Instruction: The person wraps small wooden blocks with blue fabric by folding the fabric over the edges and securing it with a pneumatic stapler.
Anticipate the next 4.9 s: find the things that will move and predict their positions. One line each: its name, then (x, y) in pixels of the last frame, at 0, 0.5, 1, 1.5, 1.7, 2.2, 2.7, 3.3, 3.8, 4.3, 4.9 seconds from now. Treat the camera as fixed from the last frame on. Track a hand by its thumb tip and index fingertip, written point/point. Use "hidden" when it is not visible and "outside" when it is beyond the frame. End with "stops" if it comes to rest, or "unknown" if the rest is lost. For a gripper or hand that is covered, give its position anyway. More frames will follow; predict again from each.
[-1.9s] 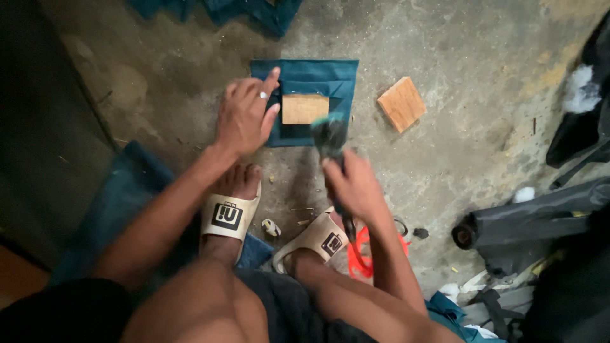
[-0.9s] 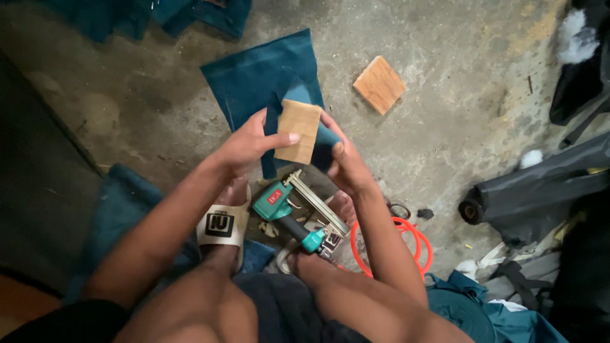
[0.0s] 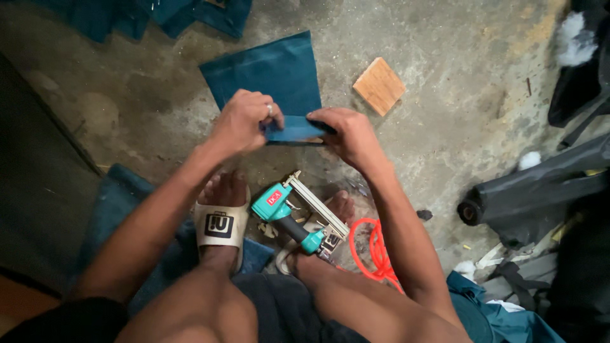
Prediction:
teal pneumatic stapler: (297, 215) (297, 215) (297, 215) (285, 210) (308, 206) (337, 133) (330, 135) (315, 141) (281, 204) (297, 212) (297, 212)
wooden block with stapled blue fabric: (295, 131) (298, 129) (301, 124) (310, 123) (309, 124) (306, 123) (298, 121) (283, 118) (310, 124) (309, 128) (306, 145)
left hand: (270, 133)/(280, 120) (284, 121)/(294, 107) (287, 141)/(300, 104) (289, 131)/(306, 105) (287, 133)/(303, 111) (284, 133)/(298, 114) (283, 146)/(288, 111) (276, 139)/(268, 97) (297, 128)/(324, 89) (301, 154)/(290, 97) (282, 142)/(297, 119)
right hand: (317, 135)/(311, 117) (310, 119)/(307, 113) (309, 131)/(307, 116) (280, 246)/(291, 190) (305, 230)/(314, 200) (334, 136)/(336, 149) (325, 139)/(329, 152) (305, 142)/(316, 147) (286, 235)/(273, 189) (322, 148)/(322, 139) (326, 148)/(320, 134)

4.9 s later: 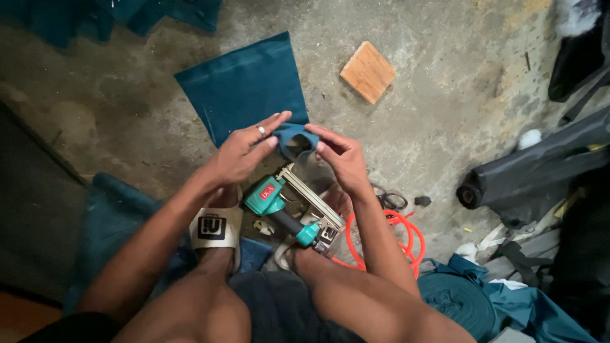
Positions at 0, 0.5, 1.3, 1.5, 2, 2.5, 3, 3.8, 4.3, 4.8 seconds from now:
teal pneumatic stapler: (292, 210) (292, 210) (292, 210) (292, 210) (283, 207) (340, 130) (331, 128) (311, 172) (286, 197) (300, 205)
wooden block with stapled blue fabric: (296, 142) (296, 146) (296, 125) (298, 123) (295, 119) (292, 117) (289, 117) (292, 113) (296, 136) (305, 122)
left hand: (271, 140)/(285, 115) (273, 148)/(304, 127) (284, 137)/(308, 88) (286, 137)/(307, 97) (280, 126)/(297, 103) (277, 128)/(295, 109) (275, 128)/(295, 110) (275, 111)/(287, 98) (296, 142)/(293, 115) (288, 138)/(288, 115)
right hand: (318, 143)/(311, 129) (314, 147)/(307, 134) (314, 120)/(308, 106) (319, 143)/(305, 124) (278, 238)/(282, 184) (334, 139)/(336, 154) (322, 128)/(327, 144) (310, 192)/(324, 158) (283, 214)/(276, 184) (322, 139)/(323, 115)

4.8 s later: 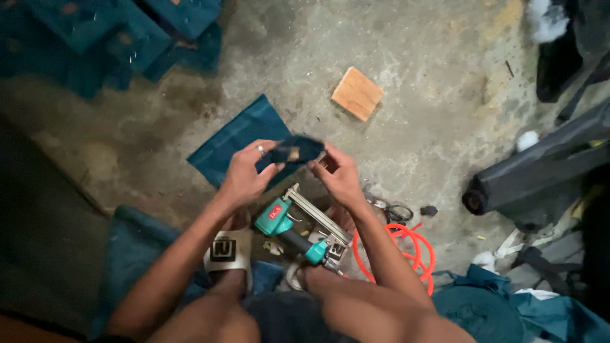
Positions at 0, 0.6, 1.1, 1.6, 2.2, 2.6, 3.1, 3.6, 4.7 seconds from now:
teal pneumatic stapler: (298, 229) (298, 229) (298, 229) (298, 229) (298, 229) (288, 221) (313, 211) (330, 145) (306, 143)
wooden block with stapled blue fabric: (295, 152) (301, 156) (297, 165) (298, 158) (298, 148) (294, 142) (291, 147) (290, 147) (285, 146)
left hand: (281, 168)/(279, 147) (275, 157)/(288, 138) (287, 178)/(301, 153) (278, 156)/(304, 142) (284, 169)/(300, 124) (277, 156)/(291, 126) (277, 158)/(289, 132) (277, 160)/(289, 135) (277, 166)/(285, 147)
right hand: (314, 165)/(313, 143) (320, 161)/(310, 147) (314, 171)/(306, 159) (312, 158)/(308, 152) (316, 150)/(307, 135) (302, 242)/(287, 216) (314, 236)/(311, 193) (324, 147)/(324, 157) (297, 145)/(303, 157)

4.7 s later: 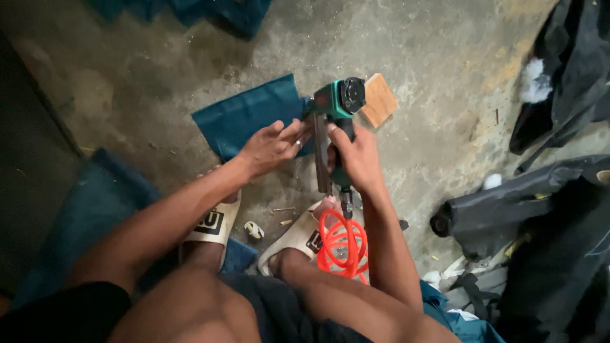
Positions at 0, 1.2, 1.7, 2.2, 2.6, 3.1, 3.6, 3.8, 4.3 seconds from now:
teal pneumatic stapler: (335, 129) (362, 143) (296, 213) (298, 233) stops
wooden block with stapled blue fabric: (307, 126) (310, 126) (317, 114) hidden hidden hidden hidden hidden hidden
blue fabric square: (248, 114) (248, 114) (248, 114) (248, 114) (275, 127) (331, 110) (300, 115) (291, 116) (289, 116)
square wooden block: (378, 100) (378, 100) (378, 100) (378, 100) (378, 100) (378, 100) (374, 101) (325, 109) (287, 114)
left hand: (292, 143)/(307, 127) (294, 144)/(311, 134) (298, 135)/(335, 94) unknown
right hand: (330, 128)/(331, 141) (360, 146)/(359, 159) (302, 230)/(314, 185) (296, 202)/(292, 189) (304, 136)/(315, 107) (352, 138)/(354, 128) (372, 126)/(397, 89) (341, 137)/(351, 100) (306, 140)/(302, 102)

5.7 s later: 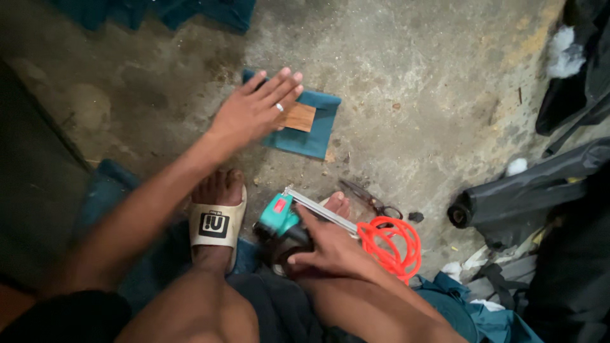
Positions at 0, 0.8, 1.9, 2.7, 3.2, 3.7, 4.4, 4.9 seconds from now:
teal pneumatic stapler: (295, 224) (330, 126) (302, 196) (305, 214) (305, 214) (305, 214) (305, 214) (295, 210)
blue fabric square: (298, 122) (283, 118) (302, 123) (302, 116) (311, 127) (310, 119) (315, 132) (319, 119)
square wooden block: (296, 116) (288, 114) (299, 115) (305, 139) (313, 139) (313, 129) (313, 138) (321, 128)
left hand: (279, 127)/(298, 86) (281, 135)/(284, 93) (291, 119)/(301, 81) (305, 147)/(307, 129) (292, 145)/(296, 85) (289, 137)/(317, 86) (300, 153)/(320, 111) (298, 131)/(318, 114)
right hand: (294, 258)/(299, 203) (326, 130)/(327, 146) (304, 220)/(314, 177) (320, 165)/(326, 123) (335, 148)/(330, 127) (334, 129)/(331, 122) (326, 134)/(325, 119) (288, 245)/(295, 198)

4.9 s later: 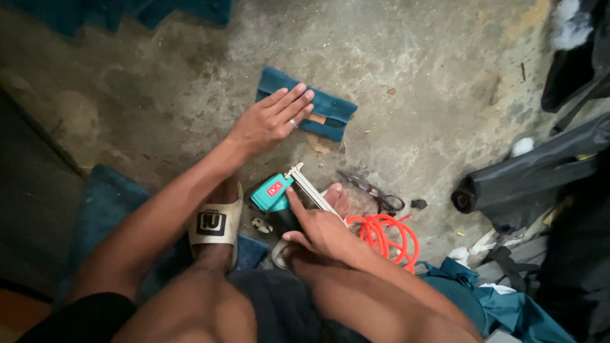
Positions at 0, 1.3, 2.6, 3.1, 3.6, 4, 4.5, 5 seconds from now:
teal pneumatic stapler: (291, 203) (340, 129) (296, 206) stops
blue fabric square: (310, 108) (296, 99) (313, 100) (311, 134) (306, 131) (305, 131) (303, 117) (308, 110)
square wooden block: (313, 117) (306, 115) (303, 116) (310, 142) (306, 133) (305, 132) (303, 118) (306, 117)
left hand: (290, 122)/(308, 103) (287, 129)/(300, 106) (301, 143)/(304, 74) (279, 135)/(296, 115) (290, 131)/(306, 107) (292, 129)/(316, 112) (298, 114)/(325, 83) (293, 116)/(315, 90)
right hand: (286, 239)/(291, 191) (336, 131)/(340, 145) (307, 156)/(310, 138) (326, 151)/(318, 115) (324, 134)/(318, 116) (323, 130)/(320, 117) (327, 93)/(327, 91) (332, 146)/(317, 124)

